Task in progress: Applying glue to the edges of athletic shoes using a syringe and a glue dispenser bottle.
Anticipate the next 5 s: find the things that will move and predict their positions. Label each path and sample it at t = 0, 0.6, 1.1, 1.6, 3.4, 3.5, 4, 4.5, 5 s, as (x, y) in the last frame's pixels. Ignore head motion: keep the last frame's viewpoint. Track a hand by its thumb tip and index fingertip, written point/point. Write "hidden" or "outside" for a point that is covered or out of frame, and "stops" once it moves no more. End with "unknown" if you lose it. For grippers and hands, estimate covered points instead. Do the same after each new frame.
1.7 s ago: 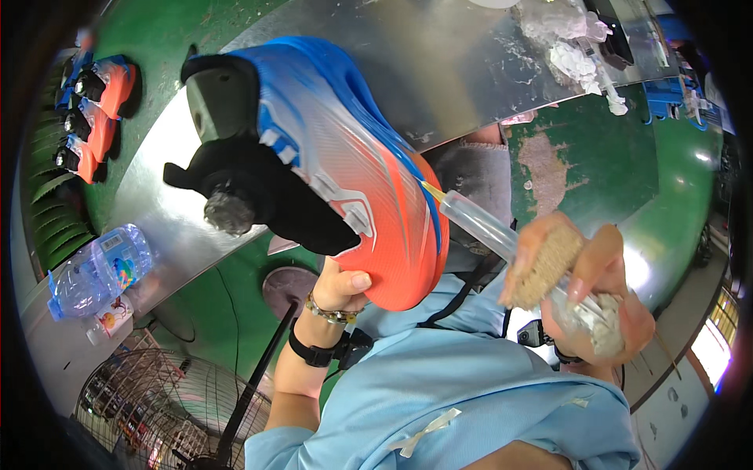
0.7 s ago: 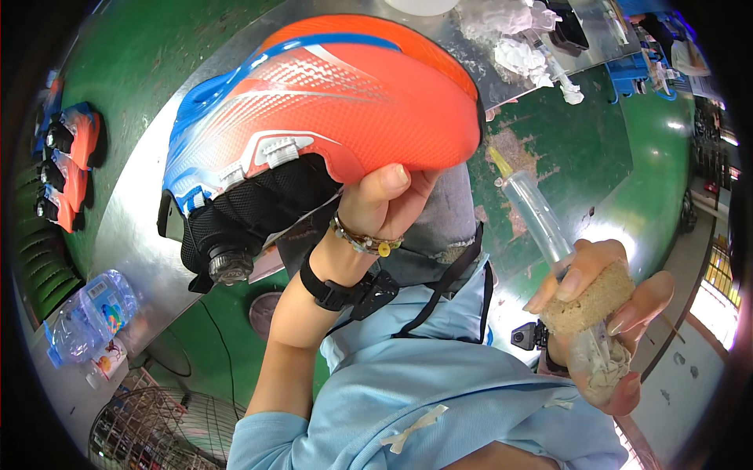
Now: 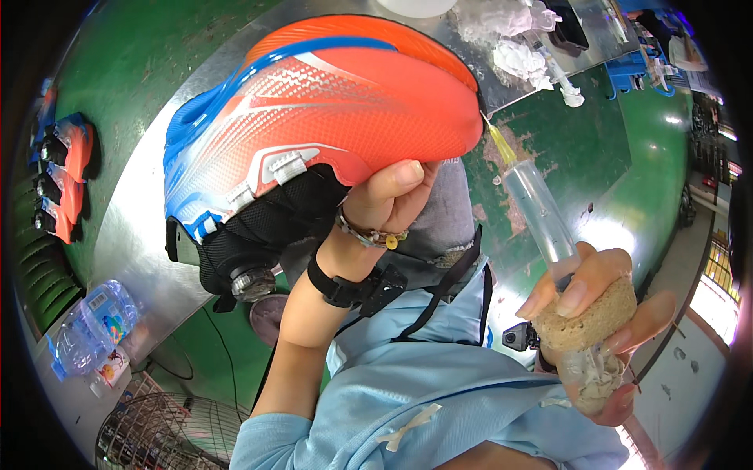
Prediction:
orange and blue athletic shoe: (315, 139) (274, 79) (250, 120) (237, 186) (254, 165) (259, 153) (259, 149) (267, 149) (268, 146)
clear glue syringe with yellow needle: (545, 221) (509, 212) (553, 112) (445, 115) (508, 141) (541, 112) (518, 75) (541, 68) (509, 29)
tan sponge block: (587, 315) (540, 322) (558, 145) (449, 70) (538, 151) (547, 160) (525, 132) (545, 124) (522, 98)
left hand: (392, 165)/(404, 87) (309, 68)/(382, 67) (254, 139)/(355, 107) (222, 222)/(326, 139) (266, 231)/(344, 123) (253, 223)/(336, 123) (253, 217)/(346, 123) (272, 215)/(361, 123) (267, 208)/(357, 124)
right hand: (632, 410)/(619, 336) (550, 419)/(560, 362) (485, 311)/(524, 209) (381, 274)/(414, 71) (445, 260)/(492, 137) (410, 274)/(465, 194) (406, 205)/(445, 185) (404, 221)/(458, 174) (393, 225)/(447, 178)

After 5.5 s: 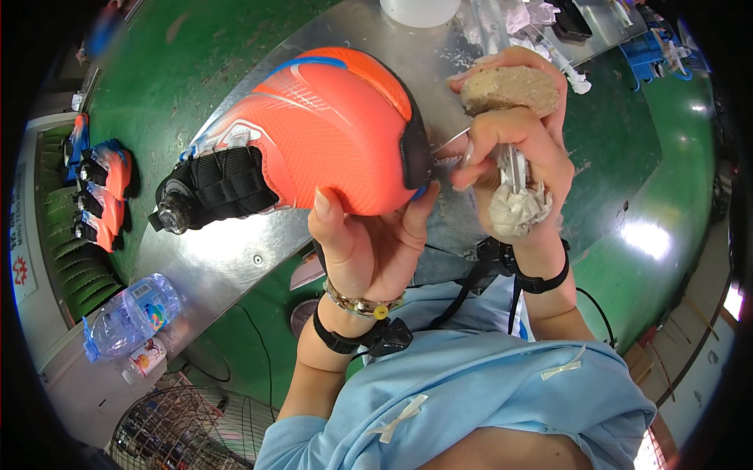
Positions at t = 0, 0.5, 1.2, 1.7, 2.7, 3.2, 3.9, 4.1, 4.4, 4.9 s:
orange and blue athletic shoe: (301, 139) (201, 97) (116, 127) stops
orange and blue athletic shoe: hidden outside outside outside (217, 261) hidden (74, 94) (144, 79) (210, 117) (232, 155)
clear glue syringe with yellow needle: (494, 41) (554, 97) (528, 70) (558, 71) (568, 79) (547, 167) (458, 126) (425, 128) (391, 138) (395, 184)
tan sponge block: (509, 92) (561, 72) (531, 72) (566, 83) (568, 90) (710, 304) (618, 192) (556, 172) (485, 163) (463, 195)
left hand: (305, 191)/(363, 119) (188, 123)/(246, 86) (150, 81)/(166, 72) outside (145, 264)/(135, 238) (244, 189)/(169, 40) (127, 125)/(156, 13) (105, 127)/(138, 29) (80, 131)/(121, 49) (82, 124)/(119, 66)
right hand: (428, 177)/(465, 147) (521, 116)/(521, 91) (506, 122)/(512, 92) (542, 136)/(550, 106) (681, 162)/(591, 81) unknown

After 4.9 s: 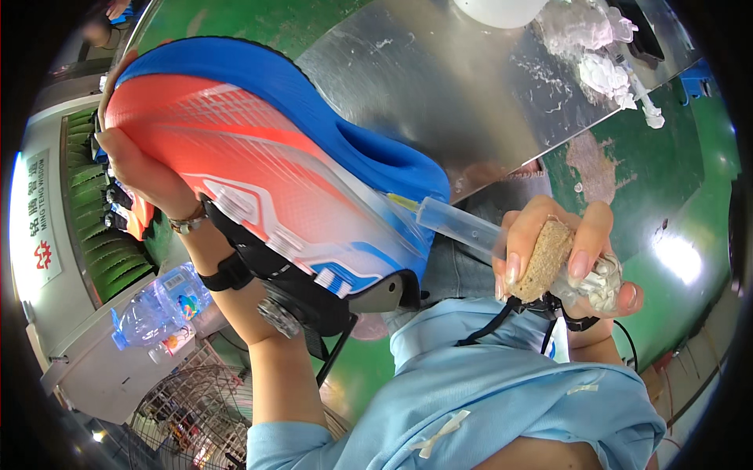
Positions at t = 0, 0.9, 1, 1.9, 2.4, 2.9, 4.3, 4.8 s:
orange and blue athletic shoe: (277, 176) (307, 156) (304, 163) (348, 224) (359, 235) (394, 207) (378, 117) (391, 113)
clear glue syringe with yellow needle: (473, 233) (486, 191) (471, 183) (444, 250) (490, 306) (591, 288) (584, 237) (565, 247)
tan sponge block: (544, 258) (516, 213) (501, 210) (481, 269) (542, 343) (626, 376) (600, 350) (575, 337)
left hand: (90, 140)/(132, 62) (178, 153)/(186, 142) (188, 187)/(200, 177) (360, 320)/(367, 280) (386, 316)/(418, 251) (434, 253)/(469, 154) (410, 101)/(484, 101) (429, 90)/(476, 93)
right hand: (645, 302)/(580, 261) (607, 271)/(534, 218) (592, 261)/(513, 209) (579, 302)/(492, 310) (629, 429)/(535, 404) unknown

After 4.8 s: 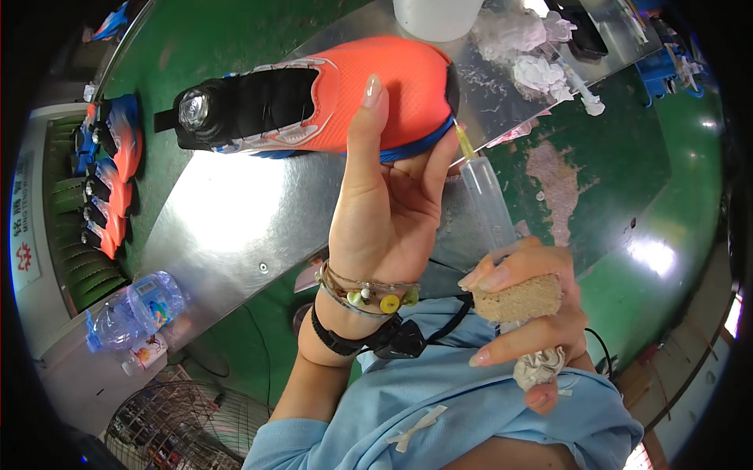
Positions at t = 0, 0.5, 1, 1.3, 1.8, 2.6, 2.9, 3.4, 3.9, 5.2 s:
orange and blue athletic shoe: (320, 103) (170, 93) (132, 133) stops
orange and blue athletic shoe: hidden outside outside outside outside (179, 288) (263, 218) (305, 204) (238, 185) (235, 178)
clear glue syringe with yellow needle: (492, 214) (609, 134) (548, 52) (552, 75) (575, 94) (568, 134) (525, 276) (504, 252) (414, 192) (408, 220)
tan sponge block: (518, 298) (614, 183) (560, 78) (565, 95) (594, 127) (597, 201) (634, 387) (652, 370) (531, 246) (457, 231)
left hand: (358, 91)/(407, 96) (173, 103)/(202, 96) (189, 63)/(207, 56) outside (243, 50)/(251, 47) (128, 272)/(128, 219) (228, 273)/(112, 147) (205, 394)/(132, 102) (81, 232)/(108, 92) (104, 130)/(120, 112)
right hand: (519, 412)/(487, 356) (608, 308)/(584, 236) (594, 135)/(543, 121) (622, 129)/(555, 135) (652, 177)/(577, 177) (635, 325)/(561, 279) unknown

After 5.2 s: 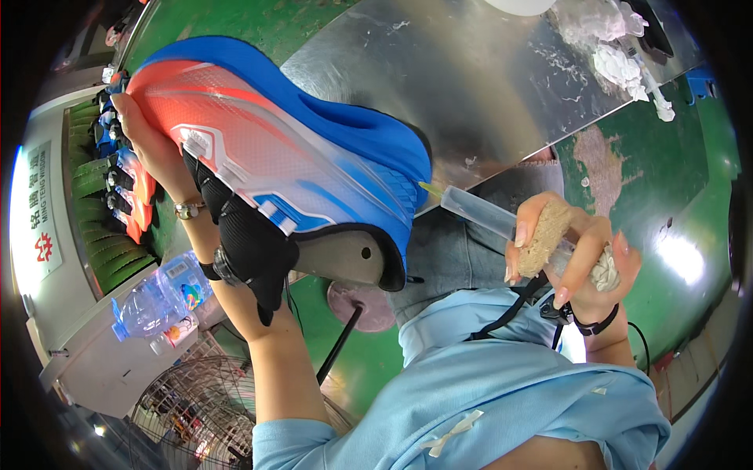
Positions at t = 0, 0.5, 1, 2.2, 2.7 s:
orange and blue athletic shoe: (282, 159) (292, 150) (339, 201) (379, 171) (386, 139)
clear glue syringe with yellow needle: (492, 219) (453, 181) (432, 191) (588, 268) (609, 231)
tan sponge block: (544, 237) (491, 208) (471, 210) (640, 349) (651, 327)
left hand: (118, 112)/(137, 90) (177, 178)/(194, 170) (321, 304)/(332, 279) (428, 239)/(469, 159) (449, 181)/(479, 96)
right hand: (639, 225)/(563, 307) (580, 230)/(503, 280) (572, 212)/(502, 263) unknown

